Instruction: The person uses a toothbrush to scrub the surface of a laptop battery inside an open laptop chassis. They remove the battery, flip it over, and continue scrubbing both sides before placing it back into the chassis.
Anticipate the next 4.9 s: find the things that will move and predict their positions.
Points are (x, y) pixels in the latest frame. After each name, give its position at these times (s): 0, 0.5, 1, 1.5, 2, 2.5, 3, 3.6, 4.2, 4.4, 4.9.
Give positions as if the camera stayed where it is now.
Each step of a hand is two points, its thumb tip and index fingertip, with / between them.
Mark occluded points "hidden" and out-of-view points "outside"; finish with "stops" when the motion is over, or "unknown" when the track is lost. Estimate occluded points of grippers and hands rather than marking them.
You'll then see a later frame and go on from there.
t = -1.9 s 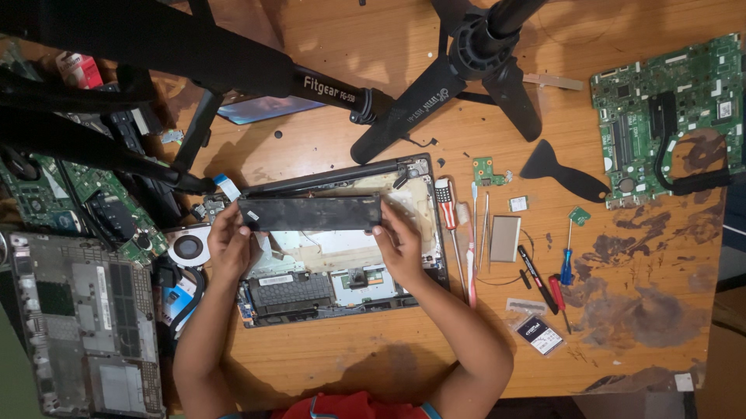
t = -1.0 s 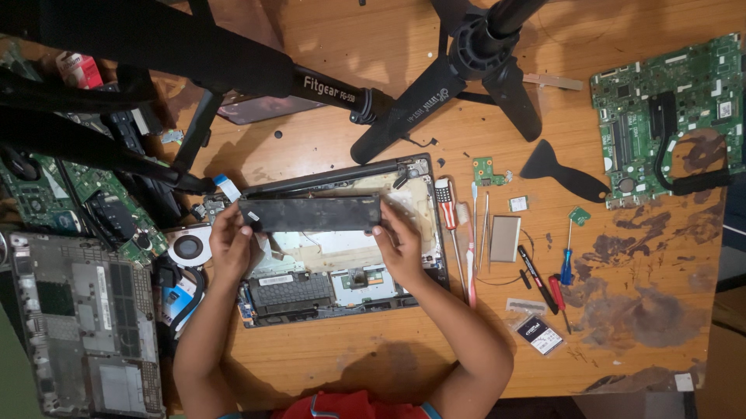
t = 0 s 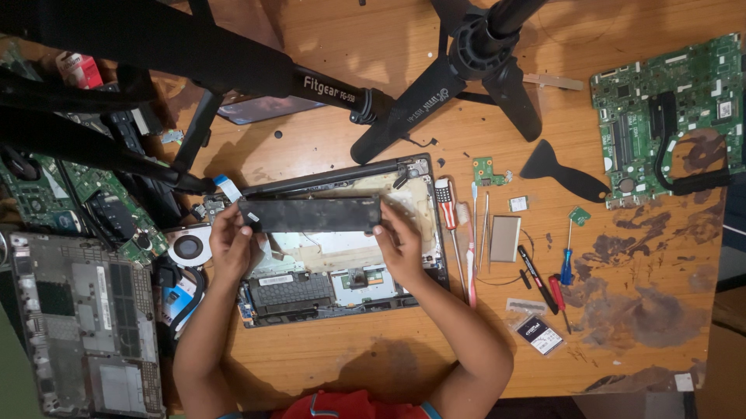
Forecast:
black laptop battery: (310, 215) (307, 225) (303, 227) (306, 212) (303, 218) (301, 221) (297, 224) (298, 224) (307, 235) (310, 236) (315, 240)
left hand: (247, 228)/(238, 205) (243, 226)/(240, 211) (243, 229)/(239, 233) (247, 231)/(244, 221) (246, 228)/(233, 214) (248, 227)/(231, 206) (244, 223)/(228, 208) (241, 222)/(228, 210) (268, 232)/(252, 212) (264, 235)/(251, 219) (246, 248)/(250, 234)
right hand: (376, 228)/(380, 202) (376, 233)/(378, 220) (375, 235)/(371, 232) (374, 230)/(372, 225) (371, 232)/(377, 208) (370, 231)/(377, 204) (366, 235)/(369, 212) (367, 235)/(370, 213) (367, 231)/(370, 209) (355, 243)/(359, 217) (358, 253)/(361, 261)

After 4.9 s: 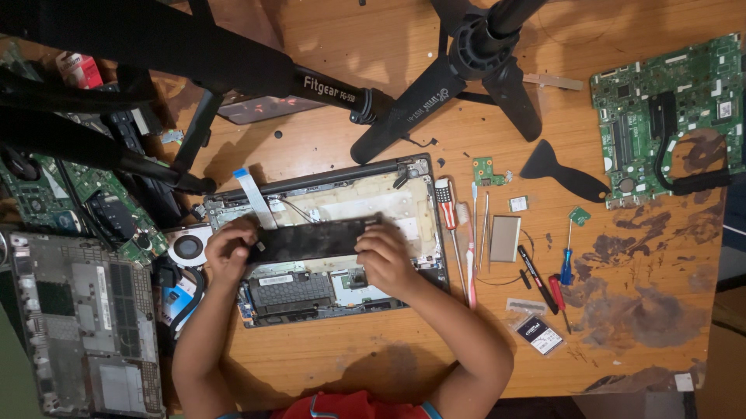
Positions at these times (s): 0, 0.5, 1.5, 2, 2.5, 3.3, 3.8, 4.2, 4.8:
white ribbon cable with blue tip: (261, 211) (261, 211) (276, 216) (291, 221) (301, 230) (293, 223) (298, 230) (232, 227) (177, 242)
left hand: (246, 248)/(250, 234) (254, 233)/(255, 230) (285, 236)/(283, 223) (287, 242)/(285, 233) (287, 256)/(292, 243) (269, 243)/(269, 232) (290, 244)/(287, 236) (230, 241)/(231, 241) (164, 248)/(165, 271)
right hand: (358, 253)/(361, 261) (359, 255)/(347, 250) (346, 252)/(345, 235) (347, 252)/(346, 238) stops

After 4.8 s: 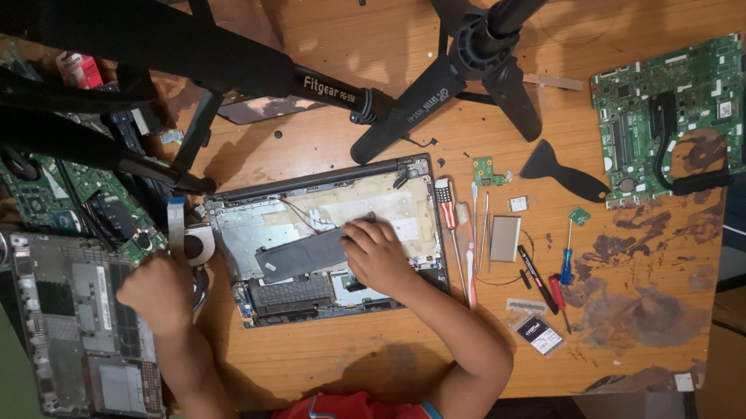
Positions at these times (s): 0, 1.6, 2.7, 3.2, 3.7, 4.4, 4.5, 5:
pink and white toothbrush: (470, 255) (470, 255) (468, 253) (474, 233) (494, 317) (359, 236) (352, 242) (336, 282)
left hand: (164, 249)/(165, 271) (288, 242)/(279, 233) (290, 243)/(282, 226) (291, 243)/(283, 226) (291, 243)/(283, 227) (291, 243)/(283, 227) (291, 244)/(284, 227) (285, 241)/(280, 226)
right hand: (348, 255)/(344, 242) (608, 385)/(592, 362) (473, 244)/(481, 254) (474, 227)/(482, 239) (491, 325)/(487, 309) (355, 243)/(351, 222) (350, 249)/(344, 229) (346, 283)/(340, 267)

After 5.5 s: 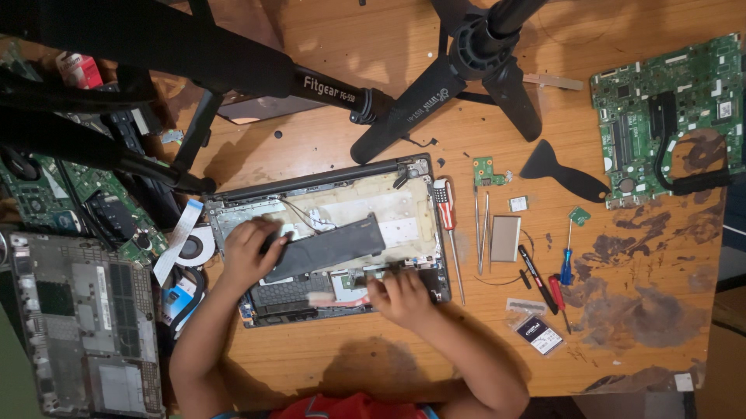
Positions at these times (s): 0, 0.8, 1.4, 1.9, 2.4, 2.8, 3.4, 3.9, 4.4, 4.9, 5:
pink and white toothbrush: (366, 299) (366, 272) (359, 278) (358, 275) (360, 277) (361, 277) (365, 273) (362, 275) (363, 269) stops

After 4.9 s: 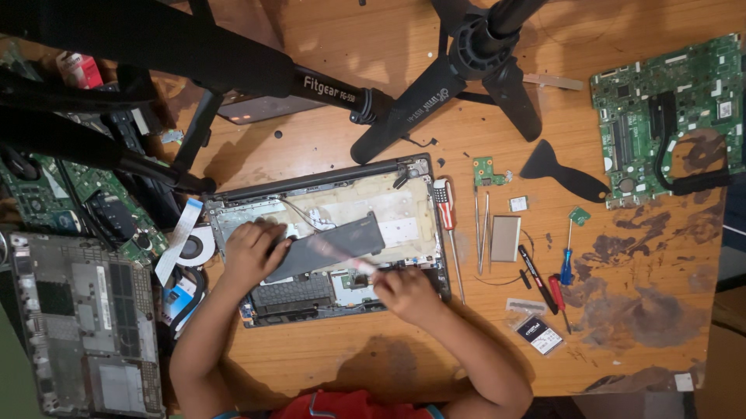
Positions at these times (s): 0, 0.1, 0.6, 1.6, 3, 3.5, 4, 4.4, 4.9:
pink and white toothbrush: (362, 267) (367, 266) (365, 269) (405, 256) (374, 297) (376, 290) (386, 284) stops
right hand: (379, 283)/(383, 278) (380, 285)/(382, 281) (378, 283)/(384, 285) (406, 274)/(397, 270) (376, 303)/(372, 291) (379, 287)/(375, 284) (384, 281)/(382, 283) stops

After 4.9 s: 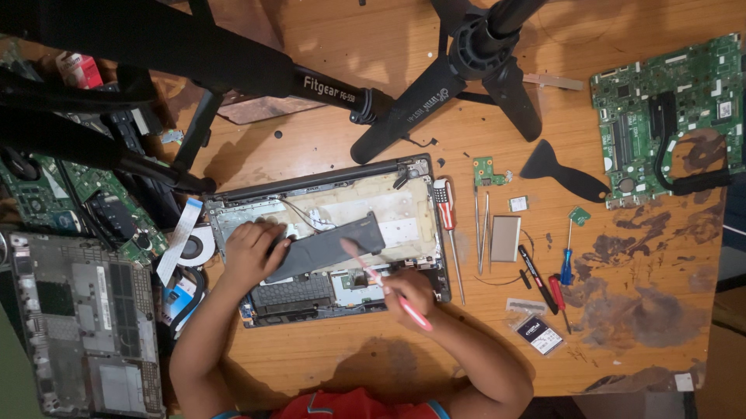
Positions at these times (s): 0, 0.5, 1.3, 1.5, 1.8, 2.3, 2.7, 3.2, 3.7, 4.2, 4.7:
pink and white toothbrush: (386, 285) (387, 284) (380, 286) (373, 289) (380, 287) (362, 297) (360, 305) (365, 300) (367, 298) (383, 285) (374, 287)
right hand: (382, 286)/(381, 285) (386, 283)/(384, 284) (375, 285)/(380, 286) (365, 293)/(372, 292) (377, 285)/(385, 292) (358, 298)/(361, 292) (355, 306)/(353, 298) (359, 300)/(356, 290) (361, 298)/(360, 290) (375, 286)/(377, 273) (369, 284)/(371, 277)

